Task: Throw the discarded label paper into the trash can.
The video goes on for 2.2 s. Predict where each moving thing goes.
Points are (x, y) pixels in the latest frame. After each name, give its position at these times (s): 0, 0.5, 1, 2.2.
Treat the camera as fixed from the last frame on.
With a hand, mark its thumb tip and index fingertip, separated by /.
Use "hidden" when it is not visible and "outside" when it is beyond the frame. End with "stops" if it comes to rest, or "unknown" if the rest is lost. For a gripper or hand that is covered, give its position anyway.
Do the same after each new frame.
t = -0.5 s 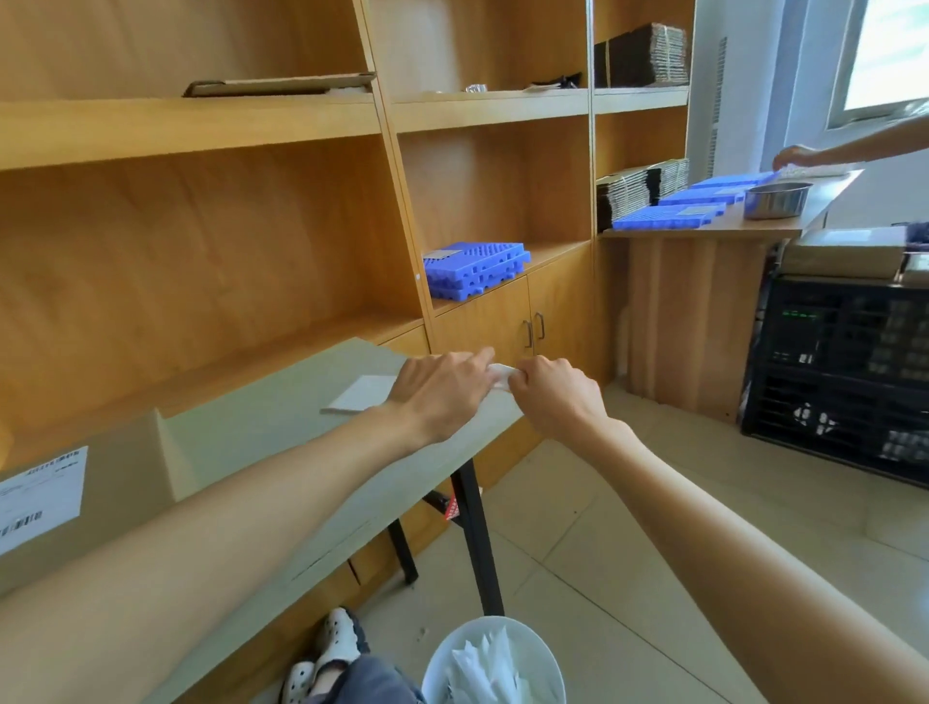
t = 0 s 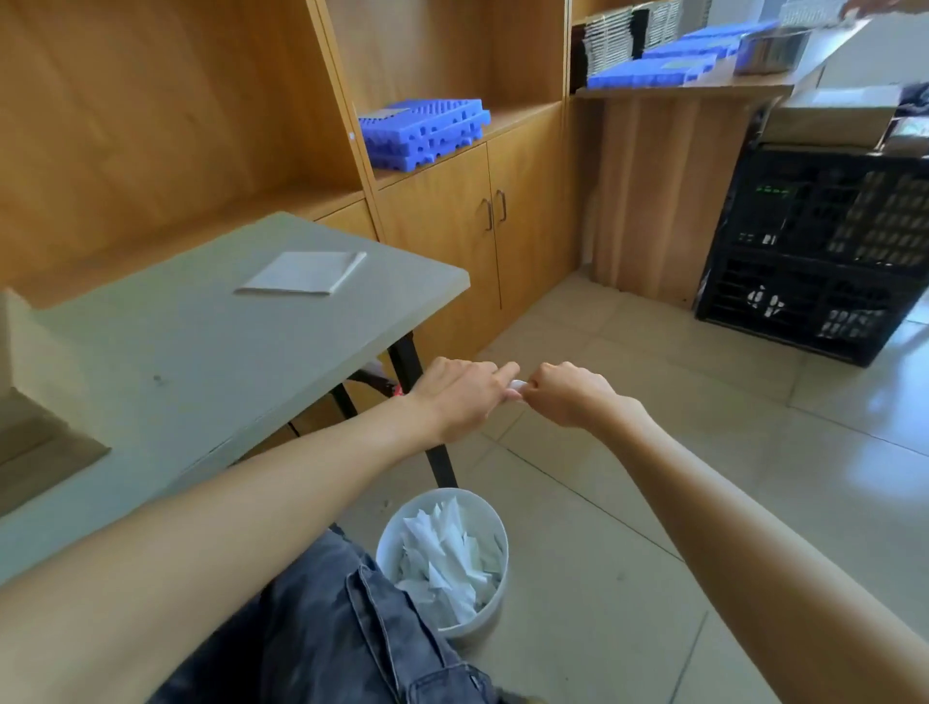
crumpled white label paper: (518, 386) (480, 491) (454, 519) (447, 532)
left hand: (522, 384)/(502, 374) (473, 487)/(460, 480) (435, 509)/(437, 503) (431, 532)/(443, 514)
right hand: (512, 379)/(539, 399) (504, 482)/(504, 484) (478, 518)/(481, 509) (471, 546)/(457, 529)

